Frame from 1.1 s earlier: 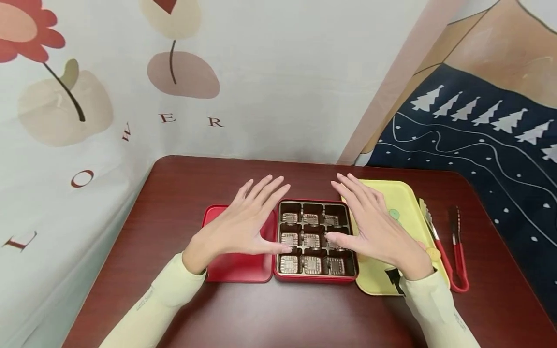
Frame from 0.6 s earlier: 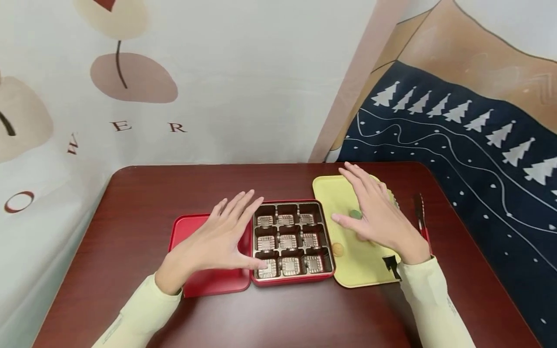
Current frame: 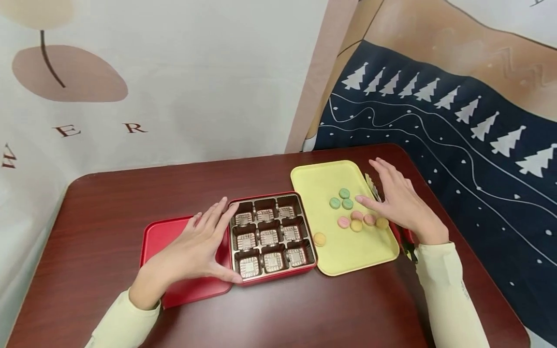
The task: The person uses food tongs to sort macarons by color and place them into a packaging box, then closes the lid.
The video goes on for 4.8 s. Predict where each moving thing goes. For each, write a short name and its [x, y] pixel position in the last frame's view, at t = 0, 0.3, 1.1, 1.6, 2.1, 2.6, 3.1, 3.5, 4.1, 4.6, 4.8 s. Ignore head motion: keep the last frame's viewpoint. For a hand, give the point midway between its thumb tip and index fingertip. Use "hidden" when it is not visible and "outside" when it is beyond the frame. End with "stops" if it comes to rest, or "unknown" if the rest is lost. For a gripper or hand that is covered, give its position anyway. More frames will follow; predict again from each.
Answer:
red-handled metal tongs: [396, 224] [396, 224] [396, 224] [395, 212] [403, 209] [414, 201] [413, 184] [406, 183] [389, 189] [372, 205] [371, 211]
right hand: [357, 180] [378, 189] [390, 209] [392, 209] [399, 220] [407, 215] [409, 193] [403, 191] [390, 198] [376, 214] [375, 218]

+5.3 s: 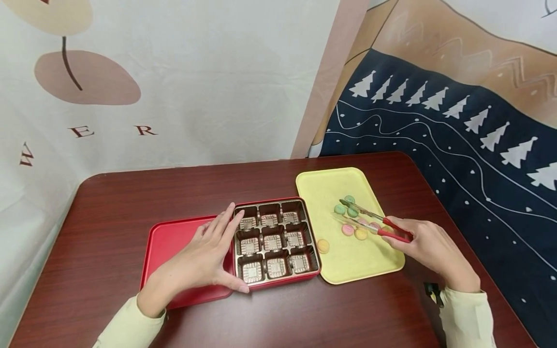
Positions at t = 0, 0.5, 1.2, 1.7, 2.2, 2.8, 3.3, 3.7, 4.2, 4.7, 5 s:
red-handled metal tongs: [376, 223] [374, 224] [372, 220] [367, 222] [354, 234] [339, 248] [338, 255] [340, 261] [340, 263] [345, 259] [349, 254]
green macaron: [340, 209] [343, 210] [345, 209] [338, 207] [323, 220] [306, 239] [305, 246] [306, 252] [301, 262] stops
right hand: [380, 230] [378, 232] [376, 229] [373, 234] [359, 242] [348, 259] [347, 265] [348, 270] [348, 271] [350, 268] [356, 262]

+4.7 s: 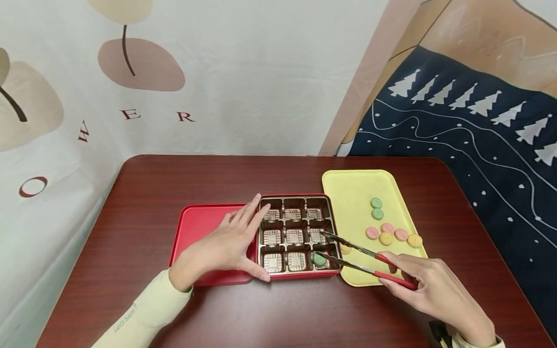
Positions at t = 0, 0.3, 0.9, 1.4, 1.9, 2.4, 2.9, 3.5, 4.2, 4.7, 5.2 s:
red-handled metal tongs: [367, 262] [373, 257] [398, 250] [401, 251] [403, 254] [402, 259] [398, 260] [399, 258] [402, 255] [395, 237] [369, 231]
pink macaron: [372, 233] [372, 233] [372, 233] [372, 233] [372, 233] [367, 235] [363, 239] [367, 238] [369, 234] [360, 219] [335, 217]
right hand: [372, 272] [379, 267] [401, 260] [406, 260] [404, 263] [404, 271] [403, 273] [401, 271] [407, 267] [404, 251] [376, 243]

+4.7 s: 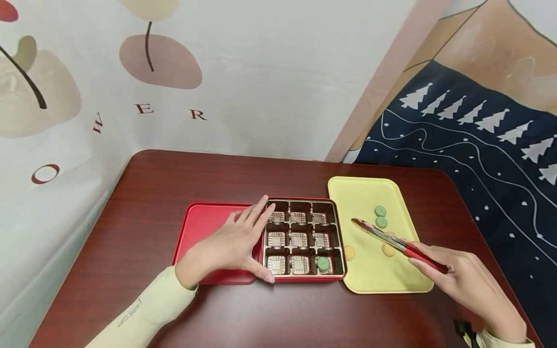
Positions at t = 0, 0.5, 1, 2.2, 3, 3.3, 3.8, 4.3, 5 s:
red-handled metal tongs: [399, 246] [375, 239] [346, 244] [346, 243] [386, 243] [396, 251] [399, 263] [395, 272] [392, 277]
pink macaron: [366, 225] [341, 222] [314, 234] [300, 239] stops
right hand: [408, 259] [381, 251] [351, 252] [353, 251] [390, 254] [400, 262] [403, 275] [398, 285] [395, 290]

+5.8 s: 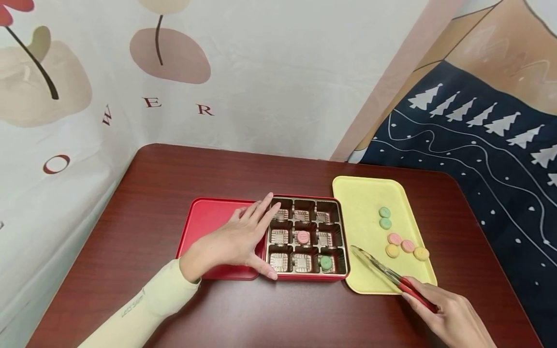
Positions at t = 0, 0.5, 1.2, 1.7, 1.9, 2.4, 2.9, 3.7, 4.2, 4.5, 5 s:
red-handled metal tongs: [395, 278] [397, 271] [379, 231] [346, 220] [337, 219] [319, 219] [317, 219] [328, 217] [344, 215] [363, 218] [397, 236]
yellow macaron: [360, 255] [365, 247] [346, 211] [316, 204] [308, 205] [291, 208] [289, 208] [278, 213] stops
right hand: [398, 292] [401, 284] [383, 245] [349, 230] [343, 230] [325, 228] [323, 227] [331, 227] [348, 225] [367, 231] [399, 247]

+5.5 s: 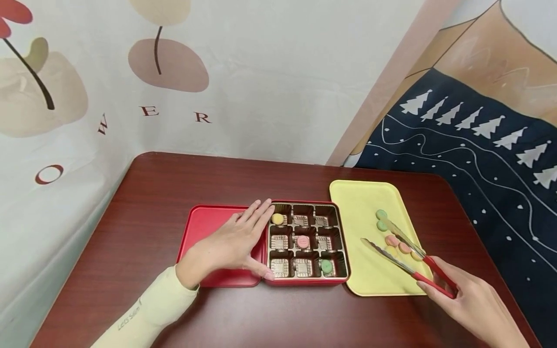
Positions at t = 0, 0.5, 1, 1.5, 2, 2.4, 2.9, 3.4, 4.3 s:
red-handled metal tongs: [416, 262] [422, 281] [426, 284] [424, 284] [423, 284] [424, 282] [429, 273] [409, 234] [354, 219]
yellow macaron: [390, 251] [390, 251] [390, 251] [387, 254] [390, 255] [392, 254] [396, 245] [378, 210] [325, 201]
right hand: [419, 274] [424, 289] [427, 292] [427, 295] [426, 295] [428, 294] [431, 284] [413, 248] [359, 230]

